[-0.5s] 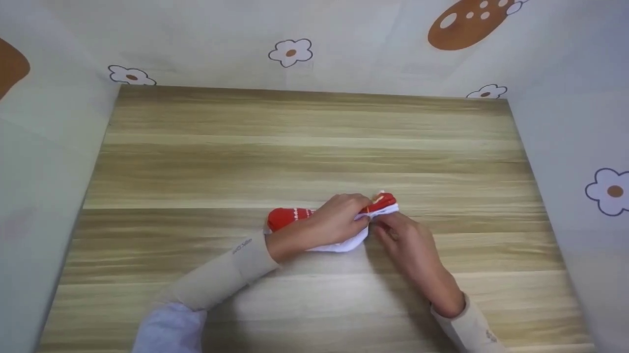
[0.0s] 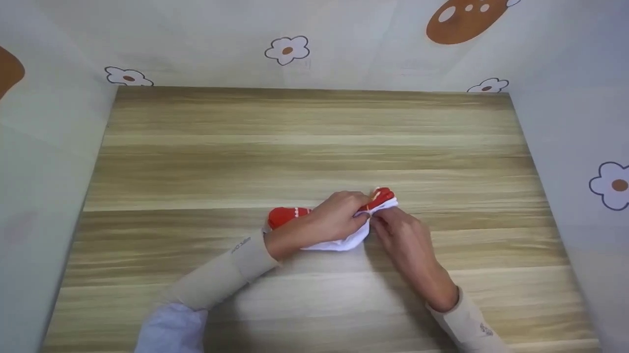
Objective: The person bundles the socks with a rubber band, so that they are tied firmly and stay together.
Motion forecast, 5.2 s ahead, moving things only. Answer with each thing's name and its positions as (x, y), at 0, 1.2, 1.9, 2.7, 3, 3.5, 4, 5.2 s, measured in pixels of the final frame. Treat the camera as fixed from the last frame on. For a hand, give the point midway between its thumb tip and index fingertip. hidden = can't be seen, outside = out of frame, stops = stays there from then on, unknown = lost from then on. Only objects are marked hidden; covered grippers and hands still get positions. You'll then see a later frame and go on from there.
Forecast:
bundle of red and white socks: (335, 223) (337, 219) (333, 205) (334, 202) (334, 203) (334, 210) (333, 219) (331, 236)
left hand: (369, 215) (362, 204) (346, 180) (343, 173) (343, 176) (345, 184) (348, 193) (360, 214)
right hand: (369, 221) (373, 239) (361, 248) (385, 220) (388, 216) (375, 226) (370, 225) (371, 219)

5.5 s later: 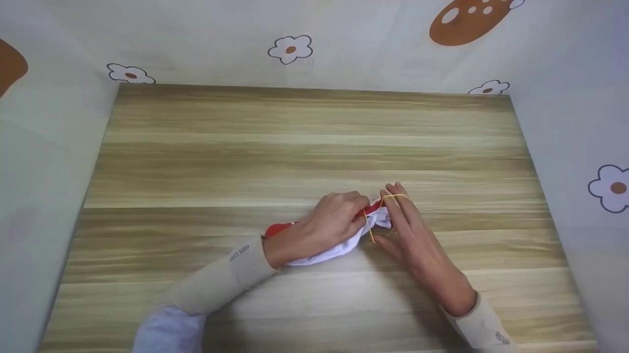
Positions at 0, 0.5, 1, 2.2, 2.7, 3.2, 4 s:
bundle of red and white socks: (332, 236) (334, 237) (336, 237) (341, 233) (344, 225) (345, 223) (331, 217)
yellow rubber band: (379, 211) (382, 212) (383, 214) (377, 225) (377, 217) stops
left hand: (363, 215) (367, 218) (371, 221) (373, 227) (365, 224) (336, 229) (308, 222)

